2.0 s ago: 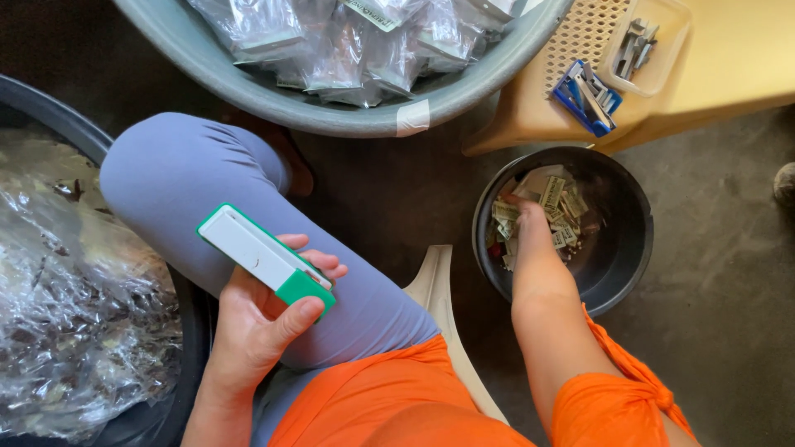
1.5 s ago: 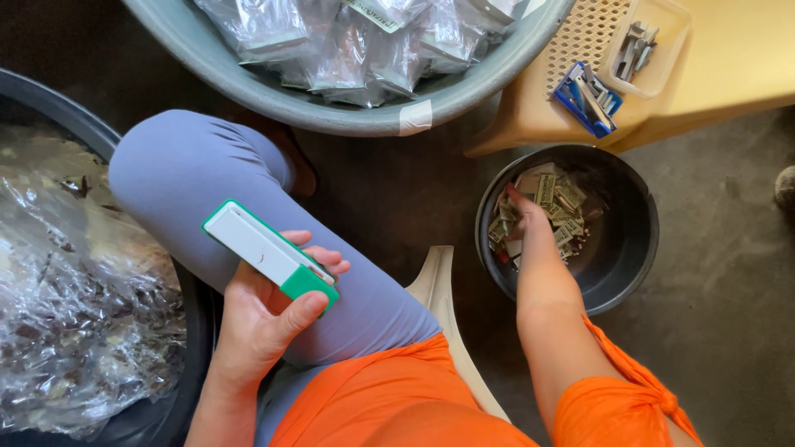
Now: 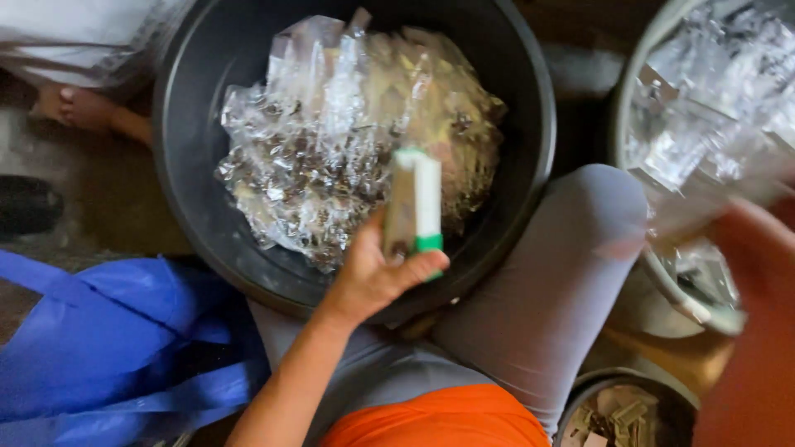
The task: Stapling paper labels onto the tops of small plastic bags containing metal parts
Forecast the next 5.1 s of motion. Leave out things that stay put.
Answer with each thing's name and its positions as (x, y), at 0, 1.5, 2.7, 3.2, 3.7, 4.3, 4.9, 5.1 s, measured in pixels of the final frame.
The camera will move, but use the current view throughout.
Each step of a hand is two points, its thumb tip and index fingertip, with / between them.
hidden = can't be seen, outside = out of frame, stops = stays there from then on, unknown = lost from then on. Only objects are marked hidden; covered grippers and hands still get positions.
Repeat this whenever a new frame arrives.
green and white stapler: (416, 211) (502, 57) outside outside (490, 8) (419, 4) (466, 20) (500, 3)
printed paper label: hidden hidden outside outside (416, 24) (337, 13) (362, 53) (341, 73)
small clear bag of metal parts: hidden hidden hidden (331, 64) (312, 25) (320, 35) (363, 110) (356, 122)
left hand: (439, 265)/(430, 215) (380, 158)/(378, 155) (316, 6)/(320, 3) (329, 86)/(319, 70) (295, 15)/(285, 15) (290, 16)/outside (349, 79)/(339, 47) (357, 83)/(335, 54)
right hand: (671, 182)/(686, 144) (536, 13)/(510, 18) outside outside (450, 36)/(463, 12) (376, 32)/(388, 4) (424, 40)/outside outside

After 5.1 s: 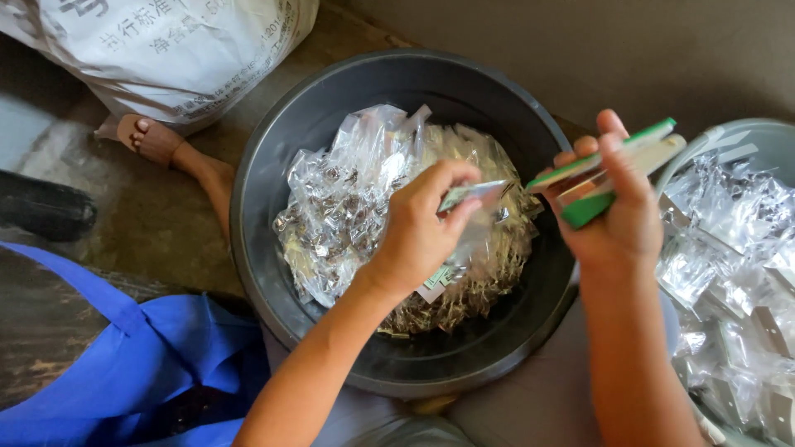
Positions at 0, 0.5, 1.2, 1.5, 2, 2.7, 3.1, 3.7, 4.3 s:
green and white stapler: (605, 170) (541, 172) (608, 158) (596, 158) (502, 157) (619, 170) (613, 162) (573, 167) (602, 164)
printed paper label: (472, 195) (493, 218) (543, 149) (533, 152) (458, 154) (517, 185) (495, 183) (481, 190) (538, 151)
small clear bag of metal parts: (472, 233) (497, 244) (525, 173) (519, 178) (454, 186) hidden hidden hidden hidden
small clear bag of metal parts: hidden hidden (374, 126) (378, 120) (445, 126) (502, 221) (485, 219) (478, 226) (513, 173)
left hand: (478, 203)/(476, 183) (508, 227)/(499, 209) (357, 116)/(353, 116) (370, 119)/(363, 122) (436, 131)/(424, 133) (511, 219)/(522, 195) (490, 197)/(475, 169) (479, 193)/(466, 193) (372, 135)/(360, 141)
right hand: (614, 145)/(615, 121) (543, 139)/(538, 162) (570, 167)/(587, 152) (557, 169)/(567, 158) (470, 168)/(493, 157) (553, 205)/(580, 170) (571, 154)/(592, 136) (531, 174)/(538, 161) (567, 174)/(577, 156)

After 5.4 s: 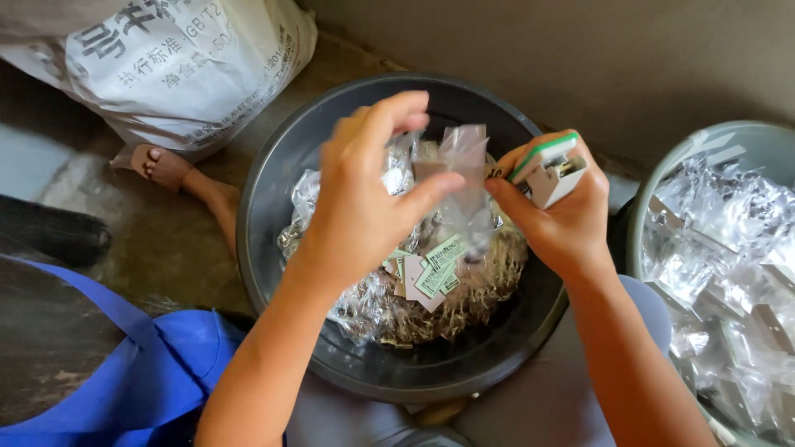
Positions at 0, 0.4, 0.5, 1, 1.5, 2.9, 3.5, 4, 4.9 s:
green and white stapler: (549, 170) (548, 179) (548, 181) (547, 183) (521, 148) (510, 211) (531, 213) (525, 211) hidden
printed paper label: (450, 173) (488, 198) (485, 198) (457, 195) (467, 207) (466, 190) (479, 212) (484, 232) hidden
small clear bag of metal parts: (465, 180) (475, 235) (478, 235) (467, 239) (481, 250) (468, 220) (452, 138) (471, 279) hidden
left hand: (459, 190)/(431, 120) (481, 208)/(487, 201) (481, 215)/(490, 199) (481, 201)/(465, 187) (494, 213)/(474, 199) (494, 233)/(443, 173) (435, 156)/(425, 153) (486, 260)/(502, 223) (438, 281)/(446, 263)
right hand: (494, 190)/(524, 166) (498, 200)/(523, 177) (501, 201)/(523, 181) (495, 191)/(519, 185) (512, 112)/(515, 146) (478, 218)/(499, 206) (492, 228)/(512, 220) (512, 236)/(530, 215) unknown

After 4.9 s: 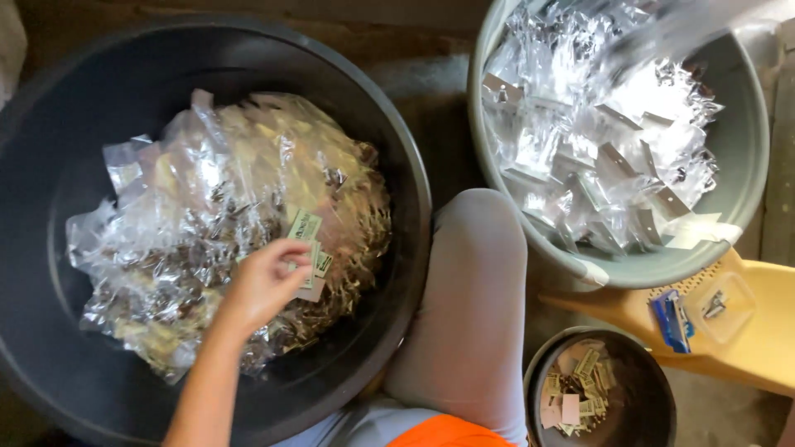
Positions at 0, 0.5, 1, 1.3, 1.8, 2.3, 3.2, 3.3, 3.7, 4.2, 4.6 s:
green and white stapler: hidden hidden hidden (374, 130) (359, 61) (358, 70) (248, 174) (253, 171) (268, 213) (330, 155) (278, 145)
printed paper label: hidden hidden (310, 237) (204, 195) (298, 59) (285, 78) (156, 199) (130, 202) (130, 268) (197, 259) (257, 235)
small clear bag of metal parts: hidden hidden hidden hidden hidden (192, 145) (131, 215) (160, 222) (168, 328) (230, 301) (290, 278)
left hand: (310, 276)/(311, 251) (266, 276)/(263, 261) (314, 256)/(308, 247) (212, 217)/(215, 210) (140, 86)/(144, 89) (172, 131)/(172, 129) (159, 275)/(51, 268) (92, 295)/outside (157, 336)/(99, 318) (218, 258)/(181, 259) (288, 231)/(249, 227)

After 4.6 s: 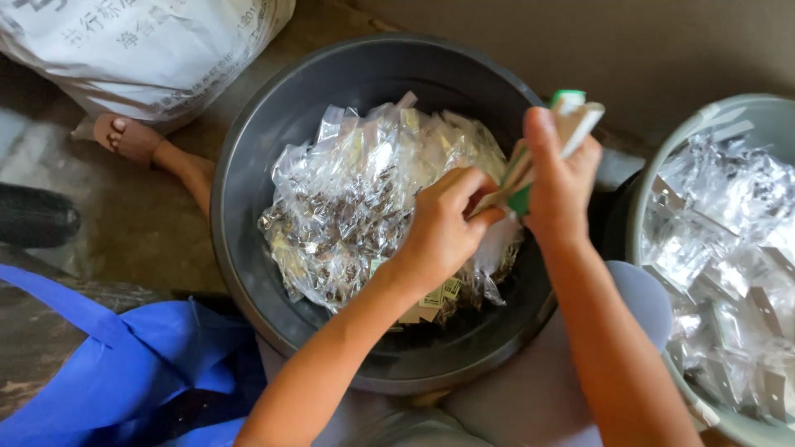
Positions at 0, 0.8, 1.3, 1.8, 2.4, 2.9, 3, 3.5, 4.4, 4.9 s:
green and white stapler: (553, 143) (634, 128) (518, 141) (578, 164) (612, 168) (525, 165) (567, 158) (619, 143) (516, 162) (536, 140)
printed paper label: (491, 201) (554, 119) (466, 152) (478, 175) (474, 175) (487, 208) (484, 200) (558, 120) (451, 156) (448, 140)
small clear bag of metal parts: (497, 246) (527, 147) (456, 188) hidden hidden hidden hidden hidden hidden hidden
small clear bag of metal parts: hidden (382, 139) (441, 117) (469, 196) (467, 223) (482, 246) (475, 241) (531, 140) (443, 182) hidden
small clear bag of metal parts: hidden hidden hidden hidden hidden hidden hidden (385, 116) (397, 96) (455, 165)
left hand: (511, 210)/(497, 191) (395, 158)/(391, 160) (438, 141)/(424, 137) (461, 193)/(467, 154) (465, 186)/(449, 162) (488, 214)/(473, 209) (477, 192)/(465, 192) (378, 83)/(373, 94) (419, 90)/(395, 82) (446, 181)/(410, 106)
right hand: (544, 110)/(541, 135) (588, 131)/(614, 117) (485, 155)/(511, 140) (515, 189)/(533, 165) (566, 135)/(586, 137) (504, 142)/(516, 160) (528, 157)/(534, 151) (580, 145)/(595, 128) (468, 176)/(491, 157) (483, 168)/(505, 143)

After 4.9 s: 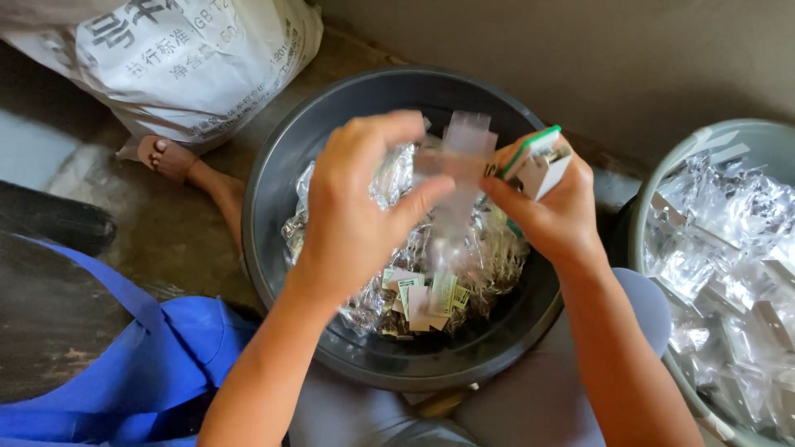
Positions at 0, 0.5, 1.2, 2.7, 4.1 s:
green and white stapler: (534, 164) (550, 177) (518, 142) (504, 208) outside
printed paper label: (456, 165) (458, 186) (459, 206) (464, 202) hidden
small clear bag of metal parts: (462, 186) (456, 229) (467, 240) (463, 237) hidden
left hand: (454, 198)/(423, 136) (476, 231)/(479, 195) (484, 208)/(468, 192) (447, 210)/(437, 211) (481, 301)/(484, 277)
right hand: (488, 189)/(507, 167) (503, 203)/(515, 184) (505, 110)/(508, 146) (488, 213)/(501, 198) outside

